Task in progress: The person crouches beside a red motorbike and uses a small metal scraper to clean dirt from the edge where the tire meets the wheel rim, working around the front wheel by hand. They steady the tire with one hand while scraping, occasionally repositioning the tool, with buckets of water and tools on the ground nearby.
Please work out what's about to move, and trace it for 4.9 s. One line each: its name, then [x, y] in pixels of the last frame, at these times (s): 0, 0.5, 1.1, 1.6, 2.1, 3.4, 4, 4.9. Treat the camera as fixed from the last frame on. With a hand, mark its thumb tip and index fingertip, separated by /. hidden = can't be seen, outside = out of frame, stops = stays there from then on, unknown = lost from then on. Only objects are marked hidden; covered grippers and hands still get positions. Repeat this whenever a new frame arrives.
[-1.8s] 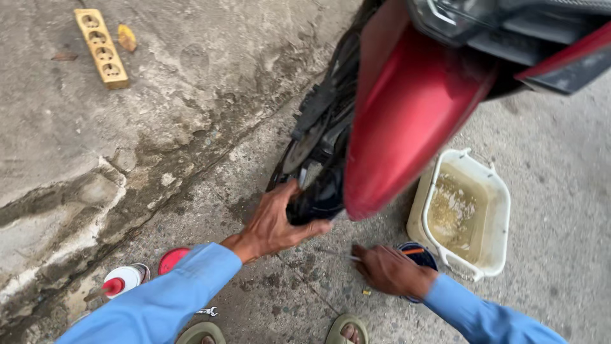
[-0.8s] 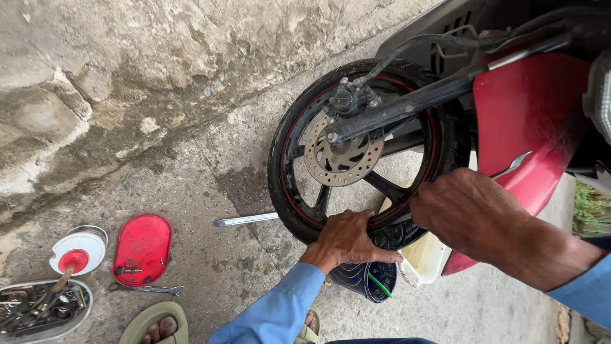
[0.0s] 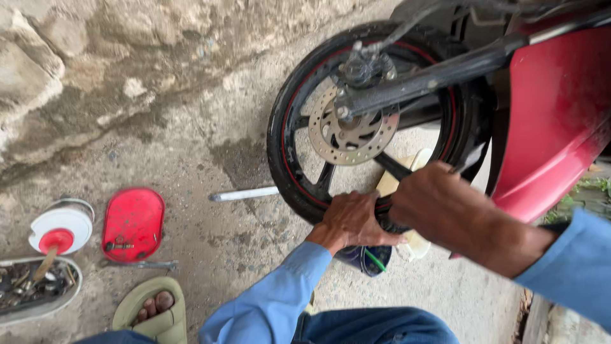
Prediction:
metal tire lever: [439, 188] [488, 237] [480, 240] [487, 259] [485, 246] [420, 272] [401, 267] [364, 246]
motorbike front wheel: [365, 129] [370, 123] [371, 126] [371, 125] [374, 124] [375, 133] [380, 129] [381, 132]
left hand: [401, 245]/[373, 211] [400, 244]/[374, 205] [407, 244]/[381, 204] [408, 241]/[382, 204] [407, 238]/[379, 202] [403, 245]/[385, 209] [408, 242]/[376, 208] [405, 237]/[387, 203]
right hand: [422, 212]/[430, 214] [449, 222]/[459, 234] [438, 232]/[448, 246] [450, 232]/[448, 205] [463, 247]/[447, 206] [420, 281]/[424, 257] [397, 274]/[383, 261] [363, 250]/[347, 270]

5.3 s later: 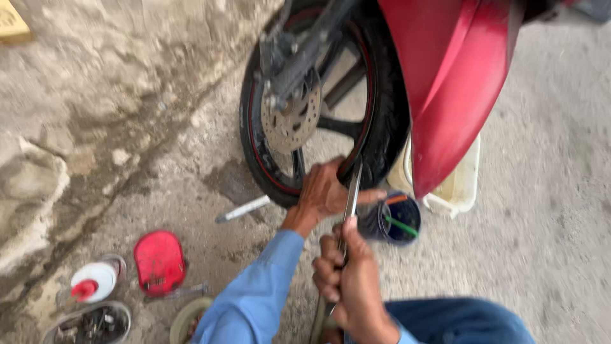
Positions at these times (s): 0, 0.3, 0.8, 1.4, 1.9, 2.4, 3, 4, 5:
metal tire lever: [346, 229] [340, 228] [372, 261] [361, 256] [408, 211] [392, 191] [398, 218] [262, 261] [262, 261]
motorbike front wheel: [317, 107] [316, 108] [316, 109] [315, 106] [322, 105] [321, 104] [322, 113] [276, 121] [262, 115]
left hand: [380, 201]/[350, 179] [382, 198]/[354, 179] [385, 192]/[372, 175] [321, 183]/[305, 169] [355, 189]/[345, 175] [362, 197]/[356, 189] [350, 204]/[348, 192] [253, 166]/[208, 144] [230, 151]/[186, 117]
right hand: [348, 221]/[331, 239] [343, 228]/[329, 247] [373, 280]/[352, 279] [368, 263]/[351, 272] [438, 241]/[407, 199] [401, 207]/[403, 194] [404, 245]/[370, 198] [243, 200]/[263, 163] [207, 199]/[232, 150]

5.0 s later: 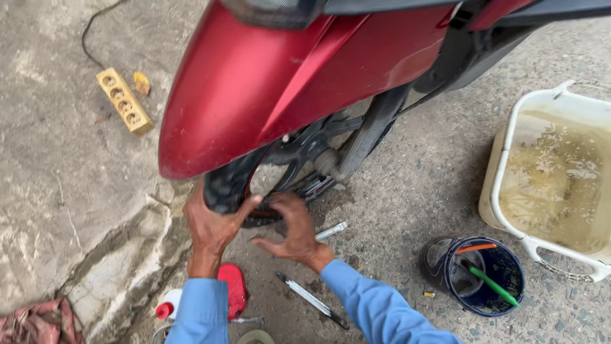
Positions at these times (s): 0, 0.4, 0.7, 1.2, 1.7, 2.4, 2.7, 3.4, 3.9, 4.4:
motorbike front wheel: [296, 158] [295, 158] [296, 157] [304, 154] [303, 154] [308, 151] stops
left hand: [258, 198]/[223, 173] [262, 212]/[244, 193] [258, 209]/[240, 191] [253, 200]/[210, 162] [257, 218]/[247, 201] [260, 214]/[233, 181] [256, 220]/[246, 199] [246, 215]/[242, 193] [272, 229]/[259, 204] [260, 219]/[250, 196]
right hand: [252, 240]/[272, 193] [246, 231]/[254, 202] [246, 232]/[260, 212] [248, 237]/[280, 189] [257, 232]/[264, 199] [260, 236]/[285, 195] [264, 234]/[275, 188] [239, 224]/[246, 191] [273, 231]/[285, 191] [264, 229]/[281, 206]

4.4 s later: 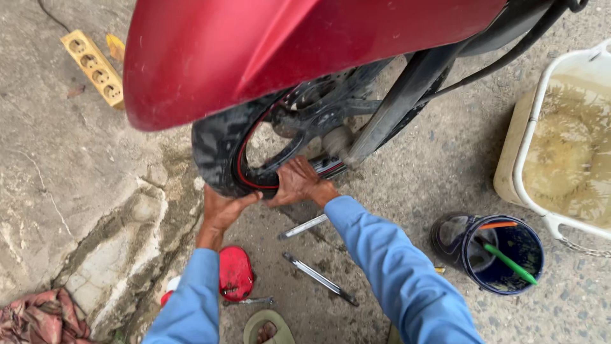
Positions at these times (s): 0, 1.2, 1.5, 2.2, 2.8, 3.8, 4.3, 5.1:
metal tire lever: [320, 279] [320, 279] [319, 280] [341, 252] [402, 242] [397, 236] [283, 241] [257, 240]
left hand: [263, 196]/[250, 171] [253, 188]/[243, 160] [252, 176]/[227, 135] [256, 182]/[246, 157] [259, 181]/[245, 154] [260, 190]/[251, 165] [264, 192]/[254, 173] [268, 191]/[254, 165]
right hand: [266, 205]/[284, 180] [274, 204]/[275, 160] [316, 277]/[324, 256] [342, 250]/[343, 246] [402, 235]/[400, 219] [385, 230]/[379, 220] [282, 236]/[283, 224] [264, 229]/[262, 217]

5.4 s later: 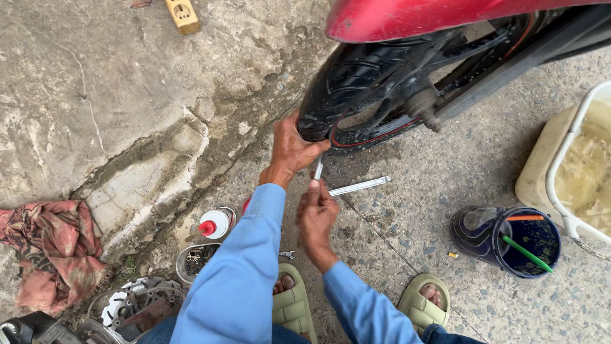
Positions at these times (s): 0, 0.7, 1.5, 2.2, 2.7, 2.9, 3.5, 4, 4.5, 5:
metal tire lever: [316, 180] [332, 201] [353, 204] [353, 207] [352, 199] [373, 192] [377, 133] [382, 103] [388, 103] [383, 101]
motorbike front wheel: [401, 88] [401, 87] [400, 87] [413, 81] [382, 85] [378, 85] [389, 74] [391, 78] [392, 75] [400, 67]
left hand: [331, 141]/[323, 111] [342, 136]/[313, 100] [345, 131]/[322, 101] [377, 140]/[378, 116] [358, 108]/[344, 95] [357, 115]/[344, 99] [360, 108]/[347, 97] [369, 101]/[358, 101] [383, 121]/[363, 92] [387, 106]/[376, 88]
right hand: [316, 177]/[308, 178] [337, 221]/[343, 198] [435, 236]/[400, 211] [411, 225]/[379, 211] [427, 213]/[391, 203] [450, 188]/[415, 181] [446, 80]/[422, 85] [422, 38]/[425, 56] [433, 45]/[446, 28] [403, 54]/[411, 66]

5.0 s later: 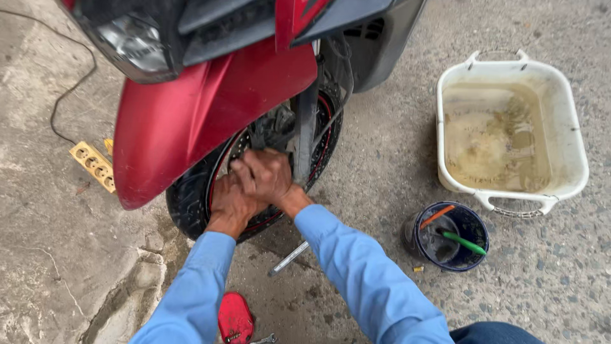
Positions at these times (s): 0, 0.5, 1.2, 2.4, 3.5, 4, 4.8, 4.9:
metal tire lever: [267, 179] [274, 173] [274, 172] [273, 165] [250, 180] stops
metal tire lever: [298, 251] [297, 251] [317, 233] [286, 249] [228, 279] [215, 273] [233, 269] [234, 275]
left hand: [268, 183]/[255, 173] [263, 171]/[252, 160] [265, 185]/[251, 167] [262, 193]/[254, 165] [219, 234]/[209, 225] [215, 229]/[205, 215] stops
right hand: [231, 159]/[244, 162] [287, 240]/[291, 237] [312, 225]/[325, 209] [289, 255]/[286, 245] [225, 282]/[230, 263] [207, 271]/[207, 257] [224, 263]/[225, 247] [227, 269]/[226, 253]

